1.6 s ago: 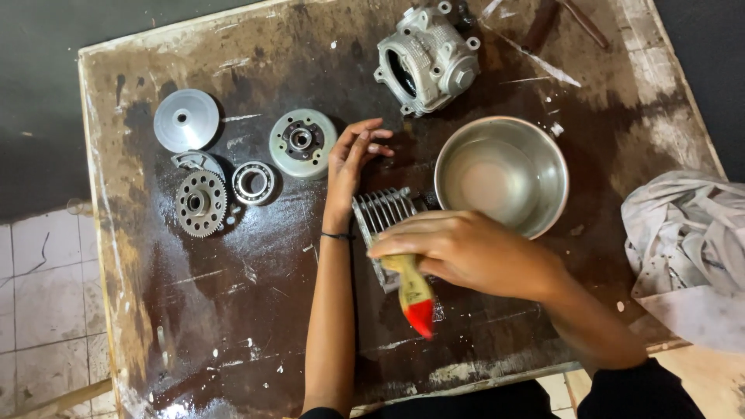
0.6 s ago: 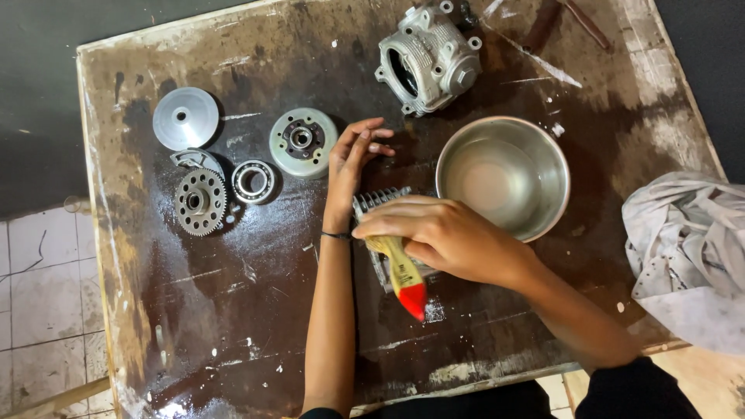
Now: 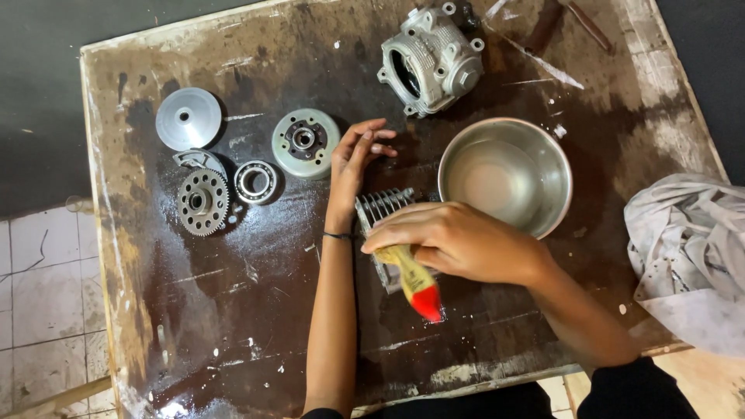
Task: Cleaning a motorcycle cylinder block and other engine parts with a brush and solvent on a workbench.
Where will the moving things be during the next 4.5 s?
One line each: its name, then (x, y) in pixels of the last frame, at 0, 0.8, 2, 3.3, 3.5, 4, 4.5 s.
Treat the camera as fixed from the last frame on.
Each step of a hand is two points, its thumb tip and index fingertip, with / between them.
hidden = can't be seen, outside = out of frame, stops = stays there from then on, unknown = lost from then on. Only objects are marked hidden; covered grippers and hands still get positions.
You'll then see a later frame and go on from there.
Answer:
wooden paintbrush with red tip: (407, 269) (401, 251) (401, 247) (395, 247) (403, 260) (400, 244) (396, 257)
right hand: (414, 253)/(367, 249) (398, 261)/(370, 246) (397, 262)/(369, 244) (396, 235)/(359, 224) (393, 267)/(370, 257) (396, 259)/(366, 238) (398, 247)/(364, 237)

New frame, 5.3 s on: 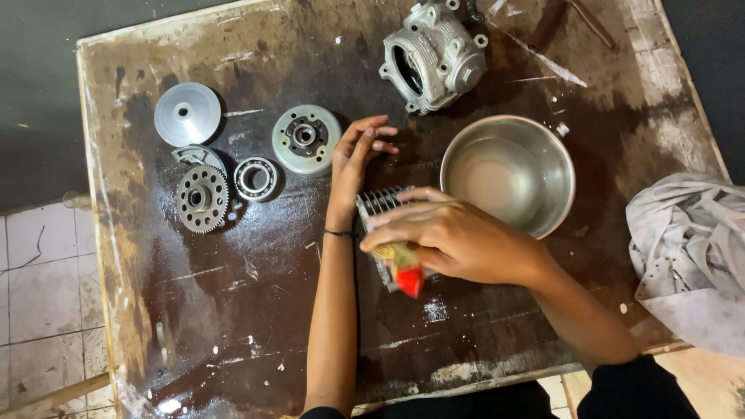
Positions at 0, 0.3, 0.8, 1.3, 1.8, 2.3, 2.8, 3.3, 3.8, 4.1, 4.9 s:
wooden paintbrush with red tip: (399, 257) (399, 256) (402, 246) (399, 246) (401, 241) (402, 242) (403, 249) (399, 251) (398, 245) (399, 248) (401, 239)
right hand: (392, 265)/(367, 249) (398, 252)/(367, 242) (408, 258)/(372, 249) (408, 262)/(371, 242) (402, 255)/(372, 238) (394, 242)/(365, 225) (408, 239)/(367, 237) (406, 259)/(371, 248) (410, 252)/(369, 240) (415, 248)/(371, 244) (412, 244)/(364, 225)

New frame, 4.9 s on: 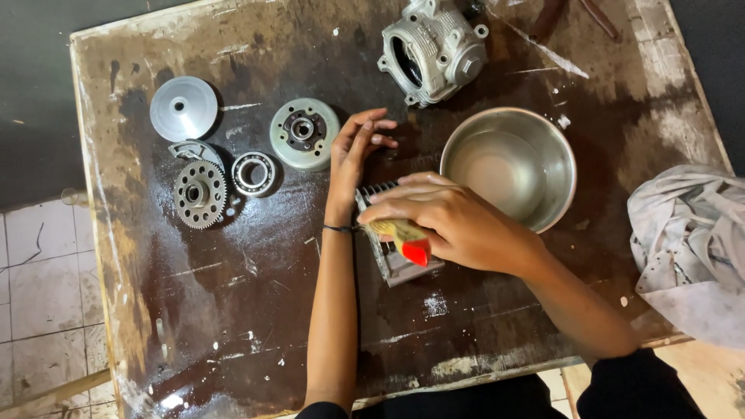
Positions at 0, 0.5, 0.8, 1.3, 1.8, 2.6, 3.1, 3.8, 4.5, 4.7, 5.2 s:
wooden paintbrush with red tip: (400, 234) (401, 238) (401, 239) (402, 240) (399, 238) (400, 263) (401, 253) (397, 278) (398, 268) (405, 264) (397, 271)
right hand: (412, 239)/(363, 220) (398, 251)/(368, 234) (395, 238)/(363, 225) (405, 244)/(367, 233) (400, 257)/(371, 240) (408, 261)/(371, 249) (401, 251)/(368, 243) (402, 261)/(359, 250) (403, 246)/(355, 239) (399, 255)/(361, 251) (400, 251)/(358, 242)

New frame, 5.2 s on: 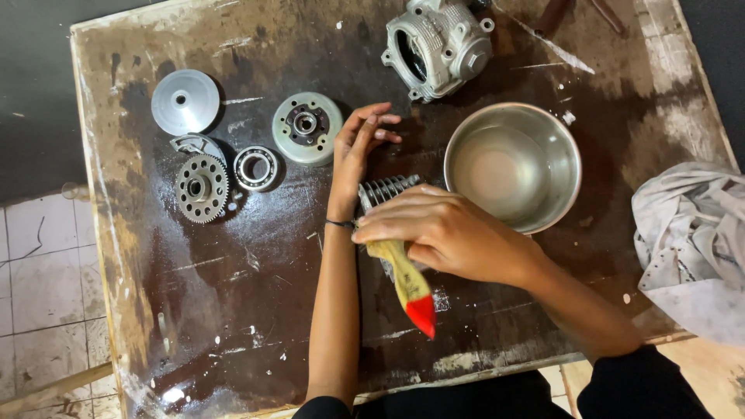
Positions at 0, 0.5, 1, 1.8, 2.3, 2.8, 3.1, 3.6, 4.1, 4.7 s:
wooden paintbrush with red tip: (400, 267) (397, 275) (403, 269) (415, 248) (415, 242) (420, 247) (418, 244) (425, 244) (421, 236) (413, 248)
right hand: (403, 246)/(361, 238) (394, 265)/(357, 246) (396, 262)/(363, 252) (404, 258)/(371, 241) (398, 241)/(366, 228) (406, 260)/(385, 249) (410, 254)/(376, 238) (409, 265)/(386, 255) (407, 238)/(375, 224) (412, 256)/(372, 240)

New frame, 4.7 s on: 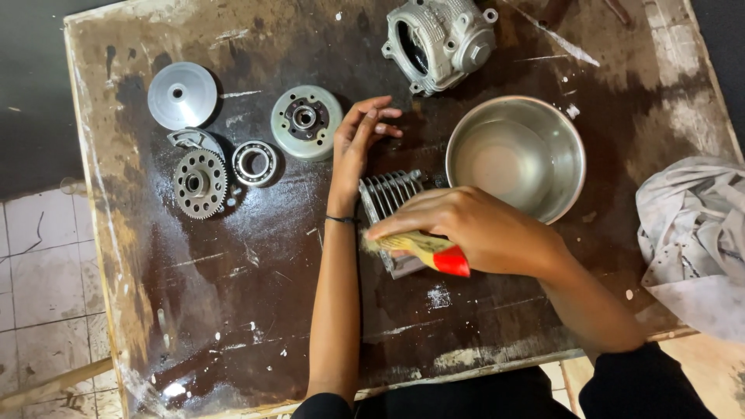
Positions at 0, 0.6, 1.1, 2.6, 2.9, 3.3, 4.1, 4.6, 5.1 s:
right hand: (414, 252)/(374, 237) (402, 251)/(371, 230) (406, 246)/(369, 226) (396, 248)/(372, 226) (400, 253)/(376, 232) (412, 250)/(369, 227) (405, 250)/(369, 223) (417, 252)/(373, 240) (401, 254)/(381, 242)

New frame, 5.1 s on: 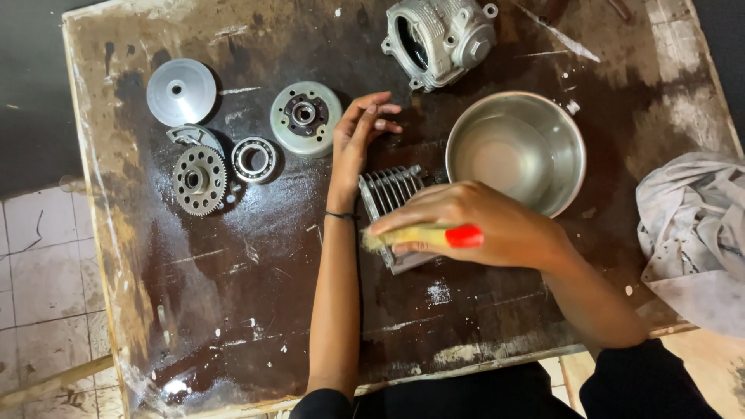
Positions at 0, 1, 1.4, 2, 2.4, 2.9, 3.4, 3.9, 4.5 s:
wooden paintbrush with red tip: (420, 236) (423, 225) (425, 224) (434, 204) (431, 212) (433, 210) (440, 206) (442, 199) (441, 191)
right hand: (402, 248)/(381, 237) (403, 245)/(380, 231) (404, 245)/(383, 228) (406, 226)/(385, 207) (406, 236)/(385, 217) (406, 239)/(385, 219) (408, 225)/(385, 206) (417, 228)/(394, 212) (411, 208)/(397, 189)

